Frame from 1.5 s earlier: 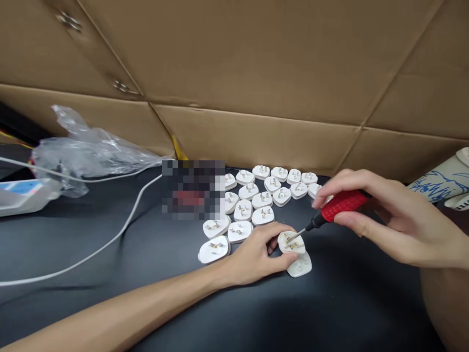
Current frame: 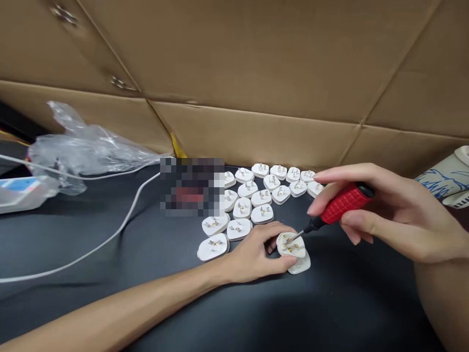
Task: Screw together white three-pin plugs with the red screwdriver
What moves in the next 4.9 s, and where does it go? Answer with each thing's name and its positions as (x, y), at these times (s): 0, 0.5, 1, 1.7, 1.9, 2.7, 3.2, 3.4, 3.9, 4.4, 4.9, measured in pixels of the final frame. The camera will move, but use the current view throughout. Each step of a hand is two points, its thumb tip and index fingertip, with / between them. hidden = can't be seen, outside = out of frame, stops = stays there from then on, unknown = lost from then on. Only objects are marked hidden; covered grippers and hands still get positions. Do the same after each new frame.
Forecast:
red screwdriver: (337, 207) (333, 203) (327, 223) (302, 250) (311, 253) (322, 217) (320, 226) (321, 226) (318, 231) (314, 244) (321, 223)
white three-pin plug: (291, 245) (292, 249) (282, 236) (281, 234) (283, 232) (280, 234) (283, 235) (281, 233) (283, 234) (286, 239) (298, 245)
white plug cover: (300, 264) (300, 264) (300, 264) (294, 259) (294, 258) (295, 231) (289, 231) (290, 229) (287, 229) (286, 235) hidden
left hand: (295, 258)/(296, 248) (292, 256)/(298, 242) (289, 247)/(292, 230) (288, 245)/(289, 229) (289, 244)/(291, 226) (294, 244)/(297, 225) (294, 242)/(297, 230) (294, 241)/(297, 230) (295, 242)/(295, 231) (294, 244)/(293, 241) (294, 259)/(296, 240)
right hand: (336, 217)/(314, 191) (326, 203)/(324, 186) (317, 238)/(321, 235) (305, 266)/(302, 259) (313, 254)/(310, 260) (299, 222)/(297, 223) (299, 243)/(292, 232) (300, 243)/(294, 230) (298, 243)/(288, 233) (304, 248)/(286, 240) (305, 238)/(300, 236)

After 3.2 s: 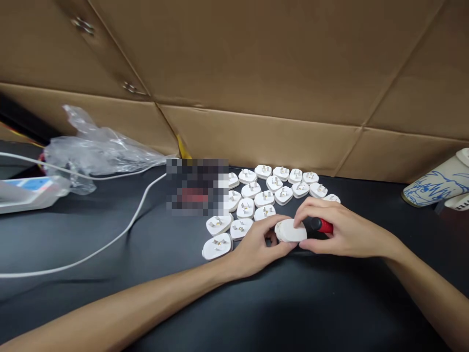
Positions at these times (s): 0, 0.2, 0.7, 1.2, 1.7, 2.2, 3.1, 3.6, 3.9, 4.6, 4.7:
red screwdriver: (322, 226) (323, 226) (320, 230) (316, 244) (323, 223) (343, 205) (322, 210) (345, 199) (367, 194) (351, 202) (351, 203)
white three-pin plug: (286, 235) (284, 233) (286, 233) (289, 238) (301, 245) (301, 254) (305, 260) (302, 251) (298, 242) stops
left hand: (297, 241)/(299, 230) (297, 241)/(299, 230) (297, 241)/(297, 231) (297, 244)/(296, 241) (296, 259)/(299, 240) (292, 269)/(300, 247) (294, 274)/(307, 251) (293, 262)/(305, 243) (290, 251)/(301, 227) (295, 237)/(293, 241) (295, 237)/(292, 241)
right hand: (302, 242)/(295, 231) (302, 242)/(297, 230) (300, 242)/(291, 232) (306, 247)/(289, 239) (307, 238)/(302, 236) (327, 215)/(316, 215) (304, 216)/(311, 217) (321, 207)/(331, 205) (337, 201)/(349, 199) (323, 213)/(336, 208) (324, 213)/(337, 208)

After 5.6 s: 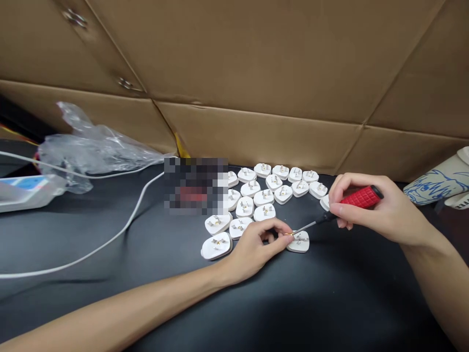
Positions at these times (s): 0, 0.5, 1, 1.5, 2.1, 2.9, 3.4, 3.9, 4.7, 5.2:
red screwdriver: (352, 202) (352, 201) (360, 199) (357, 201) (364, 212) (368, 218) (364, 209) (362, 207) (351, 210) (343, 212)
left hand: (295, 237)/(292, 240) (295, 238)/(294, 242) (294, 235)/(296, 242) (293, 234)/(295, 240) (292, 232)/(294, 239) (292, 232)/(296, 238) (294, 237)/(296, 244) stops
right hand: (325, 216)/(340, 210) (325, 216)/(338, 210) (332, 214)/(344, 207) (331, 217)/(344, 210) (337, 221)/(349, 221) (344, 232)/(352, 231) (341, 224)/(350, 222) (340, 221)/(348, 214) (331, 223)/(336, 203) (324, 228)/(327, 198)

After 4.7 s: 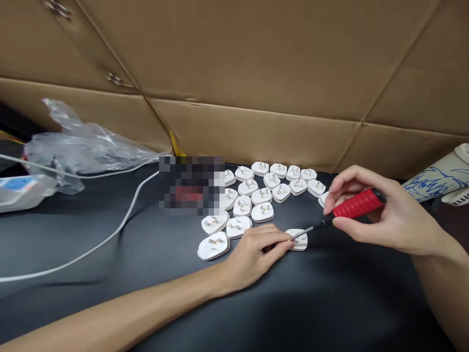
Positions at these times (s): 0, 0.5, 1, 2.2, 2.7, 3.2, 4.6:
red screwdriver: (350, 208) (342, 210) (347, 203) (329, 203) (329, 208) (329, 220) (319, 207)
left hand: (291, 241)/(297, 246) (290, 241)/(297, 245) (293, 245)/(297, 235) (293, 248)/(298, 237) (294, 248)/(301, 232) stops
right hand: (330, 222)/(334, 201) (322, 227)/(325, 197) (328, 217)/(336, 193) (315, 215)/(319, 199) (315, 223)/(306, 188) (321, 228)/(307, 211) (310, 211)/(322, 219)

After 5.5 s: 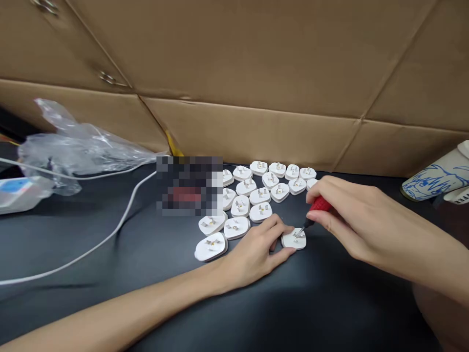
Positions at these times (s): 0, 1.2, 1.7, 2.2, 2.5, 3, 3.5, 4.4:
red screwdriver: (318, 207) (319, 216) (315, 209) (361, 201) (366, 206) (363, 202) (340, 186) (307, 198)
white three-pin plug: (294, 239) (296, 240) (295, 239) (296, 240) (298, 242) (288, 242) (276, 243) (267, 242)
white three-pin plug: (260, 211) (260, 211) (260, 211) (260, 211) (260, 211) (260, 211) (260, 211) (273, 218)
left hand: (293, 247)/(297, 236) (293, 247)/(296, 236) (294, 246)/(294, 235) (293, 246)/(296, 234) (292, 250)/(298, 233) (293, 253)/(304, 239) (300, 281)/(304, 265) (298, 288)/(299, 278)
right hand: (316, 220)/(323, 229) (316, 226)/(306, 233) (310, 217)/(300, 218) (349, 211)/(341, 203) (358, 219)/(347, 207) (355, 215)/(349, 206) (334, 197)/(329, 187) (306, 206)/(297, 203)

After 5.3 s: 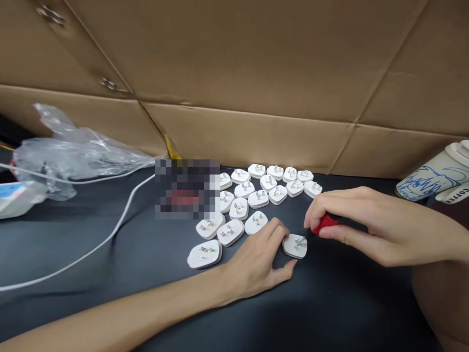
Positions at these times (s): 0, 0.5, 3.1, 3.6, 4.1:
red screwdriver: (323, 224) (306, 216) (320, 220) (344, 194) (354, 180)
white three-pin plug: (295, 245) (290, 232) hidden (295, 244) (296, 244)
left hand: (292, 258)/(290, 245) (291, 241)/(293, 234) unknown
right hand: (318, 234)/(312, 241) (316, 218)/(324, 236) (310, 228)/(313, 229) (333, 204)/(327, 198) (334, 193)/(338, 178)

